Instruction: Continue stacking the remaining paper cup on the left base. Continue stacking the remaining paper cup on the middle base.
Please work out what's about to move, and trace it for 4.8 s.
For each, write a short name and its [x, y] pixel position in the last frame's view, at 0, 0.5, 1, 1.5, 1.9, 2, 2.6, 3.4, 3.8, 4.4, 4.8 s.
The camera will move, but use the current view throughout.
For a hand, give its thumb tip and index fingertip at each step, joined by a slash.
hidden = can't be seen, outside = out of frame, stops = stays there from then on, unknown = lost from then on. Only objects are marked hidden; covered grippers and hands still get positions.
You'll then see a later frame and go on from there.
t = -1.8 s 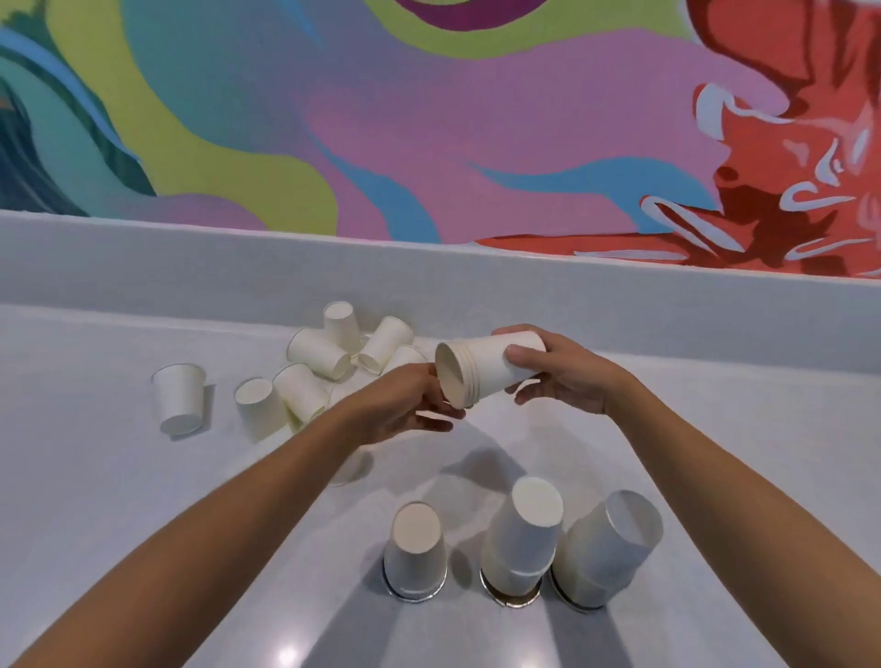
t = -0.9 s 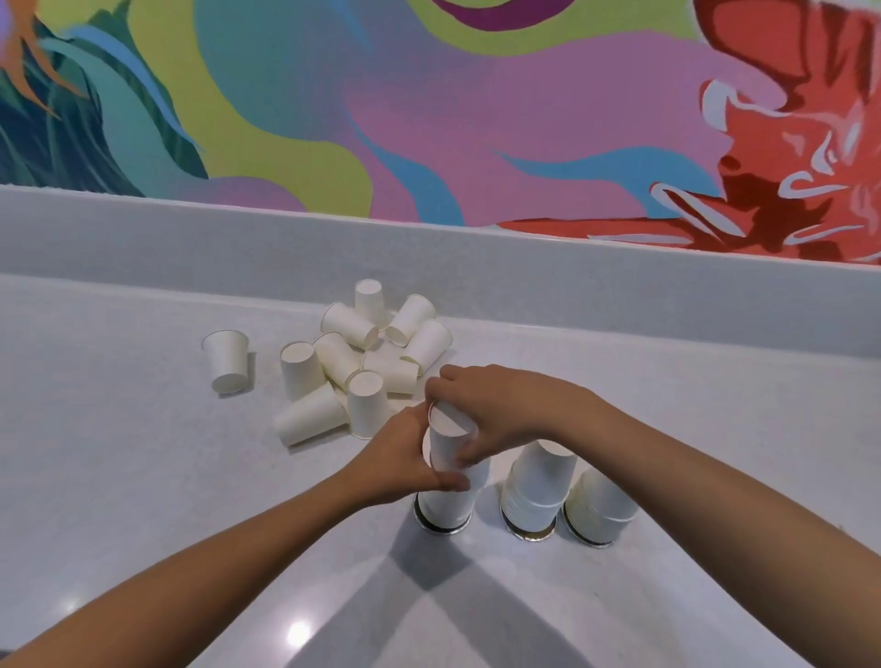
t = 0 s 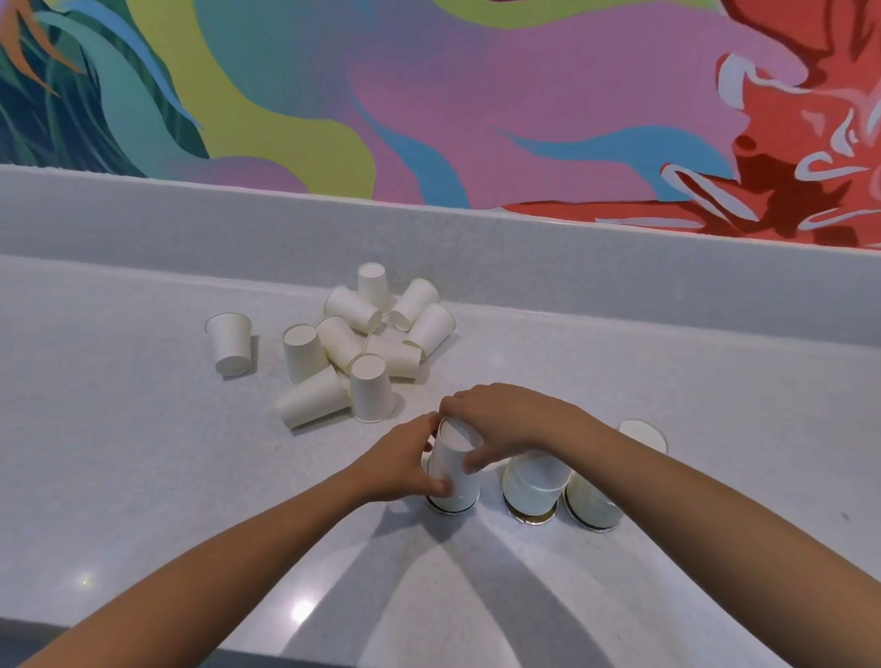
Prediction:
white paper cup: [370, 387] [360, 370] [352, 355] [339, 290] [349, 310] [352, 313] [316, 284] [393, 277] [401, 258] [360, 249] [365, 249]
white paper cup: [314, 398] [314, 398] [314, 398] [314, 398] [321, 408] [331, 403] [370, 344] hidden hidden hidden hidden
white paper cup: [394, 358] [394, 358] [394, 358] [394, 358] [394, 358] [394, 358] [397, 362] [403, 366] [379, 305] [362, 281] [360, 271]
left hand: [456, 489]/[456, 424] [382, 398]/[384, 353] [386, 389]/[388, 355] [385, 329]/[369, 329] [326, 417]/[329, 369] [332, 429]/[333, 382] [388, 375]/[375, 339] [380, 378]/[394, 336] [388, 323]/[362, 296] [393, 266]/[386, 290] [380, 262]/[373, 270]
right hand: [460, 466]/[445, 419] [405, 403]/[406, 360] [404, 379]/[417, 359] [415, 311]/[406, 316] [426, 326]/[417, 331] [429, 333]/[417, 336] [388, 319]/[385, 327] [443, 297]/[448, 300] [456, 279]/[458, 280] [425, 278]/[418, 280] [433, 284]/[422, 277]

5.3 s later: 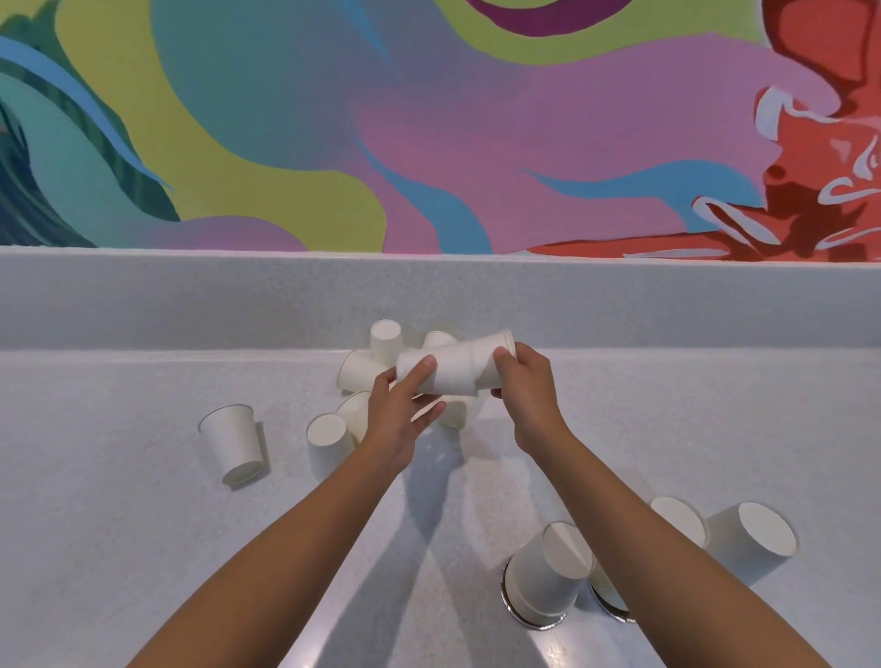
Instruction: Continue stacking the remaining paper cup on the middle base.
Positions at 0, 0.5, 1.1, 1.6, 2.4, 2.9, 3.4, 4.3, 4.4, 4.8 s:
white paper cup: [438, 370] [460, 364] [588, 402] [595, 502] [569, 583] [564, 575] hidden hidden hidden hidden
white paper cup: [329, 442] [329, 442] [329, 442] [329, 442] [329, 442] [329, 442] [336, 444] [336, 399] [349, 398] [368, 395]
white paper cup: [355, 412] [355, 412] [355, 412] [355, 412] [355, 412] [355, 412] [355, 412] [398, 382] [397, 367] [385, 378]
left hand: [435, 361]/[413, 361] [456, 361]/[434, 361] [631, 404]/[590, 338] [642, 530]/[617, 443] [560, 557]/[558, 550] [476, 464]/[478, 451] [344, 464]/[327, 394] [330, 385]/[322, 393] [335, 385]/[336, 396] [341, 377]/[358, 394]
right hand: [500, 355]/[486, 352] [478, 372]/[483, 352] [555, 438]/[549, 377] [577, 558]/[548, 483] [550, 587]/[558, 524] [511, 508]/[515, 441] [373, 425]/[386, 385] [402, 360]/[417, 380] [410, 348]/[412, 374] [370, 385]/[387, 386]

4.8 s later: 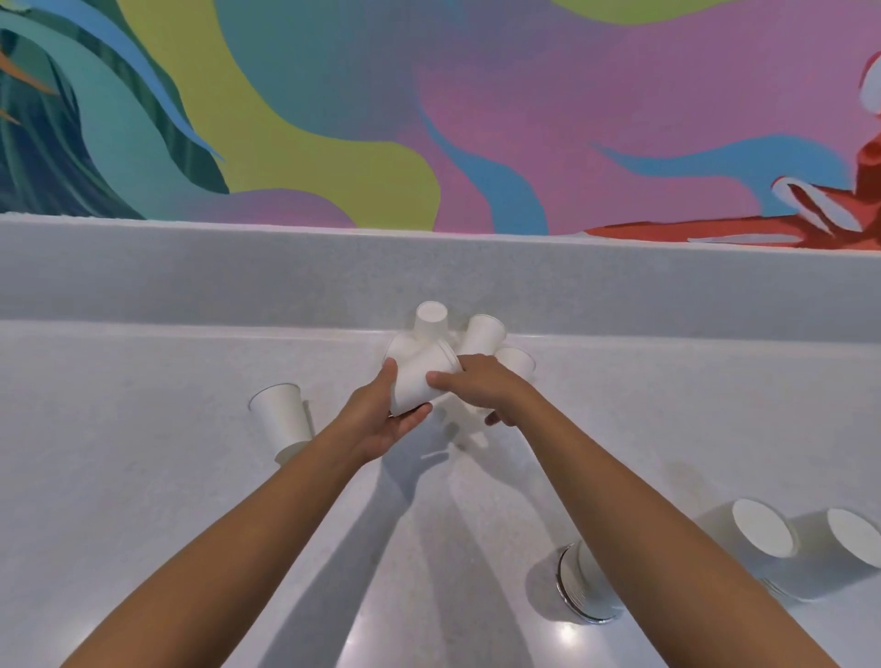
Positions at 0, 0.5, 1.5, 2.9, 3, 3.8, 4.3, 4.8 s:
white paper cup: [440, 362] [439, 359] [433, 365] [490, 333] [483, 328] [451, 370] hidden hidden
white paper cup: [281, 420] [266, 404] [414, 388] hidden hidden hidden hidden hidden
white paper cup: [402, 347] [402, 347] [402, 347] [420, 373] [423, 380] [442, 395] [529, 331] [702, 386]
left hand: [397, 360]/[410, 378] [332, 400]/[304, 365] [415, 429]/[398, 373] [436, 382]/[426, 375] [441, 396]/[431, 382] [455, 421]/[433, 375] [542, 337]/[513, 296] [779, 384]/[748, 299]
right hand: [429, 370]/[441, 371] [436, 367]/[442, 372] [434, 362]/[433, 376] [491, 324]/[500, 328] [479, 324]/[490, 325] [441, 387]/[451, 386] [581, 326]/[580, 291] [671, 425]/[682, 366]

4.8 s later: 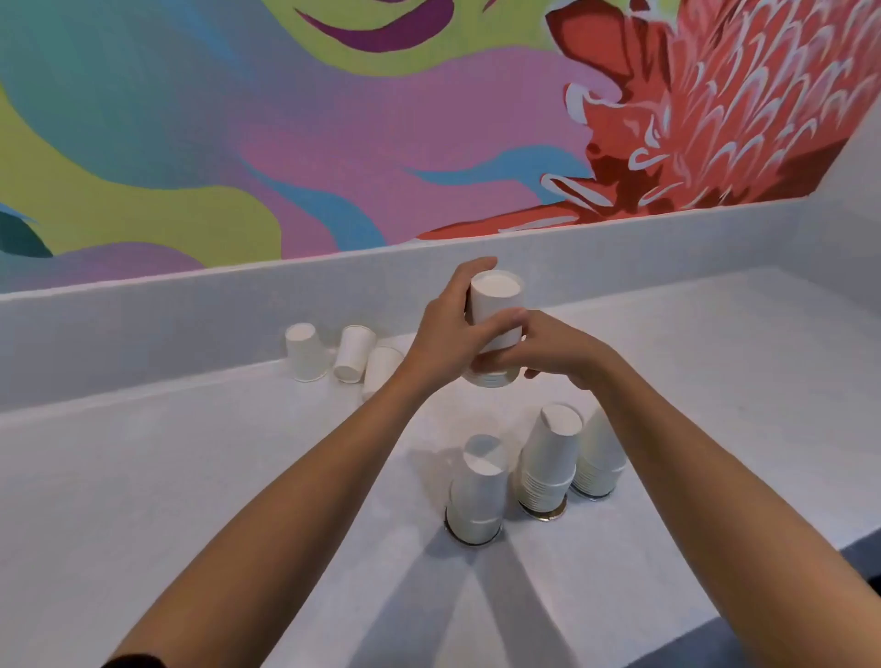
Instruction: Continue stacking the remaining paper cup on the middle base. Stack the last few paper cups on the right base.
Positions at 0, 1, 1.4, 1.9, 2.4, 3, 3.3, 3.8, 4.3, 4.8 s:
white paper cup: [494, 326] [564, 431] [560, 430] [558, 440] stops
white paper cup: [381, 370] [381, 370] [381, 370] [381, 370] [381, 370] [412, 332] [417, 292] [384, 321] hidden hidden
white paper cup: [352, 354] [352, 354] [352, 354] [352, 354] [352, 354] [364, 347] [371, 349] [365, 334] [365, 334] [388, 321]
left hand: [520, 306]/[493, 254] [609, 398]/[584, 352] [561, 399]/[568, 388] [439, 367]/[443, 364] [346, 364]/[332, 358] [376, 359]/[341, 349] [378, 365]/[343, 345] [366, 331]/[337, 321] [368, 323]/[348, 316] [331, 356]/[285, 351]
right hand: [472, 358]/[477, 315] [568, 425]/[569, 392] [564, 428]/[571, 398] [467, 371]/[475, 350] [381, 355]/[395, 335] [414, 304]/[419, 317] [435, 279]/[433, 286] [389, 305]/[389, 291] [372, 362]/[373, 326] [375, 337]/[392, 316]

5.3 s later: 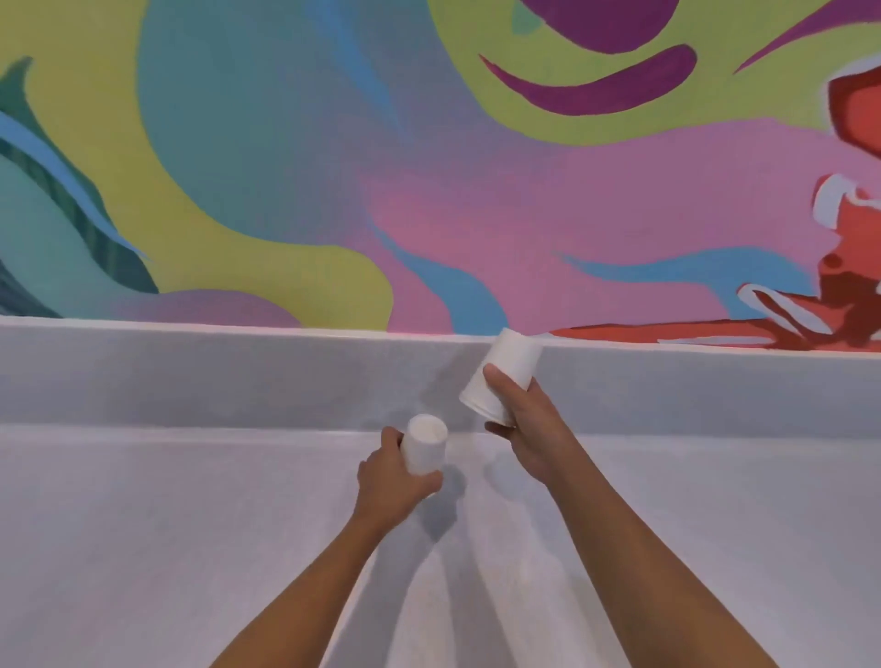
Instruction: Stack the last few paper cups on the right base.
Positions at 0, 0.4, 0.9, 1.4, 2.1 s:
white paper cup: [501, 376] [509, 397] [746, 487] outside outside
white paper cup: [424, 448] [471, 448] [720, 552] hidden hidden
left hand: [447, 474]/[410, 447] [504, 472]/[462, 417] [787, 596]/[721, 482] outside outside
right hand: [483, 372]/[493, 361] [482, 392]/[507, 377] [708, 506]/[699, 443] outside outside

